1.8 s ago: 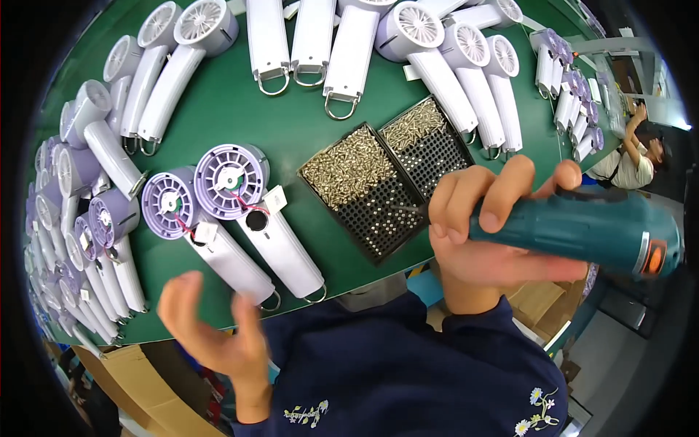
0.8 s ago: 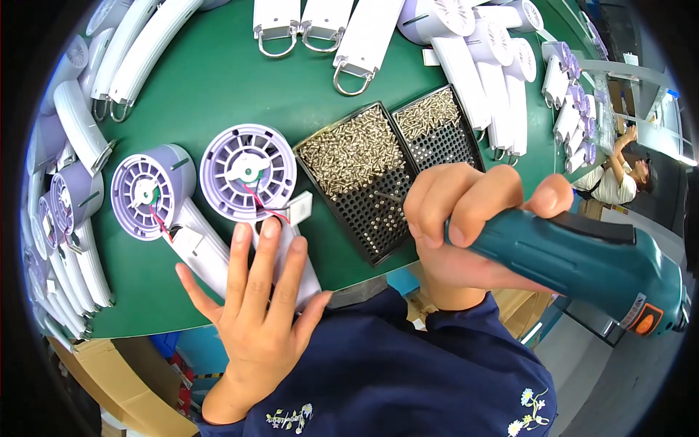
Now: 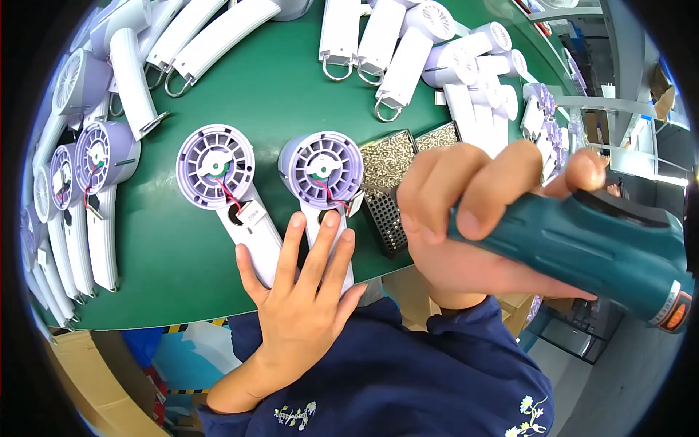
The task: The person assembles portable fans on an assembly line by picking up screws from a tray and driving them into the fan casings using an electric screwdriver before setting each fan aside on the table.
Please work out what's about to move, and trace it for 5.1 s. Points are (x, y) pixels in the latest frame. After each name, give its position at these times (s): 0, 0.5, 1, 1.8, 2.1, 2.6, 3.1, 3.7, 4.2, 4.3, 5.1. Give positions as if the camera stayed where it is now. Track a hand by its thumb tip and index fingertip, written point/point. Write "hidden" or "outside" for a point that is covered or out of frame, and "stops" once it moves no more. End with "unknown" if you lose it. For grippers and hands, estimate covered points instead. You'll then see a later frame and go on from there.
teal electric screwdriver: (573, 249) (531, 195) (558, 206) (538, 230) (539, 238) (572, 263) (539, 211) (502, 213) (560, 170) (602, 226) (556, 167)
white and purple handheld fan: (327, 214) (337, 209) (322, 206) (312, 215) (308, 218) (317, 210) (321, 208) (334, 205) (305, 210) (308, 212) (299, 224)
left hand: (354, 288)/(344, 236) (364, 293)/(351, 238) (330, 264)/(336, 227) unknown
right hand: (591, 301)/(601, 173) (562, 264)/(526, 114) (579, 266)/(570, 143) (550, 268)/(526, 173) (542, 278)/(518, 179) (590, 306)/(620, 180) (553, 269)/(508, 119) (542, 258)/(418, 113) (556, 255)/(450, 86) (591, 259)/(605, 154) (562, 211)/(531, 119)

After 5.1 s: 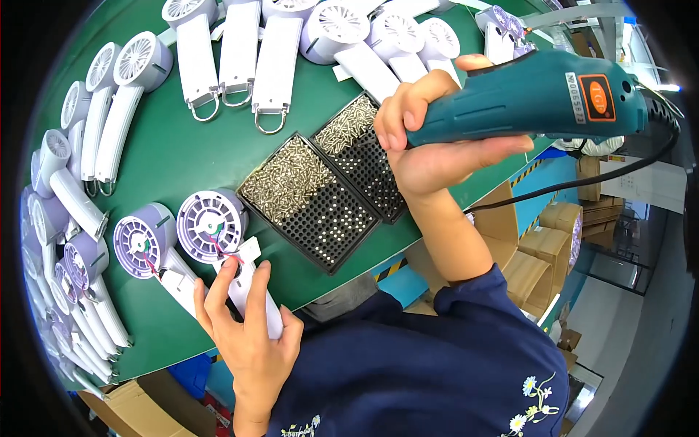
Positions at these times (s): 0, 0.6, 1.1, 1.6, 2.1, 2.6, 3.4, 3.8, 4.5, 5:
teal electric screwdriver: (513, 104) (565, 170) (218, 86) (290, 104) (180, 71) (550, 131) (528, 111) (587, 181) (83, 247) (203, 156)
white and purple handheld fan: (232, 264) (238, 256) (239, 245) (266, 239) (225, 248) (215, 224) stops
white and purple handheld fan: (166, 271) (166, 271) (166, 271) (166, 271) (166, 271) (166, 271) (184, 283) (207, 291) (218, 280) (238, 275)
left hand: (276, 314)/(262, 270) (283, 307)/(271, 264) (287, 299)/(271, 257) (318, 291)/(288, 248) (290, 301)/(255, 257) (201, 300)/(150, 271) (213, 297)/(163, 280) (240, 313)/(188, 290) (249, 308)/(190, 278) (261, 304)/(196, 259)
right hand: (542, 169)/(451, 49) (610, 235)/(566, 31) (322, 297)/(168, 38) (320, 174)/(242, 89) (194, 154)/(160, 118) (565, 173)/(510, 72) (548, 154)/(471, 60) (611, 243)/(599, 88) (174, 379)/(84, 193) (257, 236)/(173, 139)

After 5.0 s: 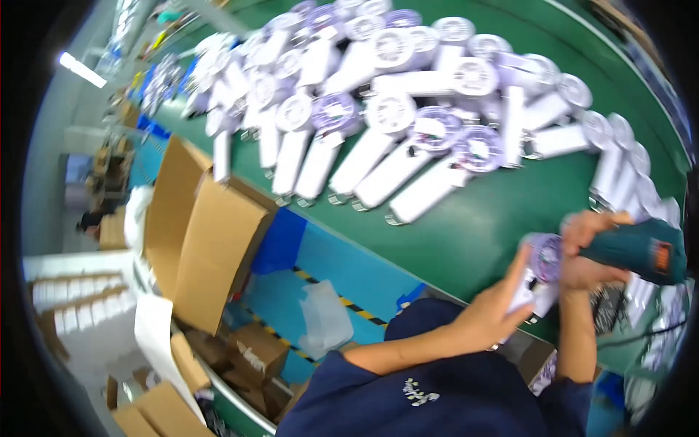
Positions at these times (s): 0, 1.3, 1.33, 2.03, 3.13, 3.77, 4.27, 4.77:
teal electric screwdriver: (628, 249) (644, 344) (644, 346) (639, 347) (655, 279) (602, 301) (598, 269) (635, 314)
white and purple handheld fan: (533, 282) (507, 269) (508, 269) (506, 266) (526, 266) (516, 274) (512, 262) (537, 267)
left hand: (529, 307)/(519, 247) (513, 284)/(495, 237) (513, 285)/(495, 237) (512, 285)/(493, 234) (529, 287)/(517, 234) (520, 298)/(508, 243) (518, 286)/(502, 235) (536, 290)/(526, 234)
right hand: (627, 289)/(606, 212) (637, 376)/(658, 307) (637, 377)/(658, 310) (628, 378)/(646, 312) (651, 336)/(647, 228) (592, 282)/(572, 279) (586, 308)/(571, 224) (652, 367)/(668, 326)

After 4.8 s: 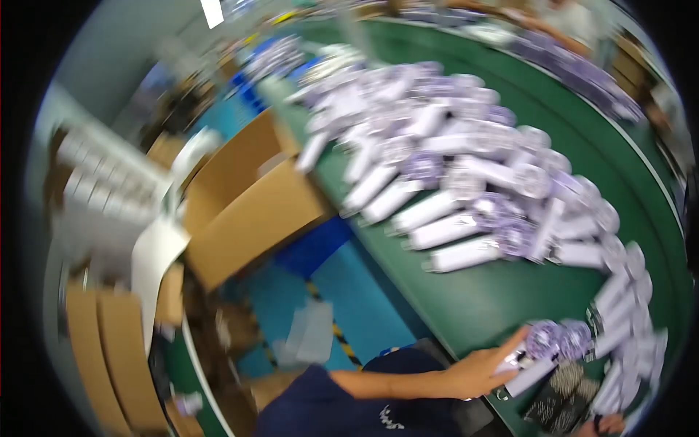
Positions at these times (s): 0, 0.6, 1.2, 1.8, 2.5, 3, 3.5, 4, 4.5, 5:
teal electric screwdriver: (595, 412) hidden outside outside (604, 381) (584, 376) (563, 370) (571, 306) hidden outside
white and purple handheld fan: (549, 358) (549, 358) (549, 358) (549, 358) (549, 358) (549, 358) (549, 358) (549, 358) (553, 352) (563, 321)
white and purple handheld fan: (521, 354) (488, 334) (492, 342) (496, 341) (511, 350) (502, 353) (500, 355) (494, 343) (524, 311) (536, 275)
left hand: (513, 372)/(521, 324) (487, 354)/(489, 306) (494, 359)/(492, 314) (496, 357)/(497, 312) (506, 367)/(512, 321) (500, 377)/(504, 334) (493, 378)/(499, 334) (503, 354)/(511, 311) (513, 351)/(519, 315) (525, 321)/(530, 285)

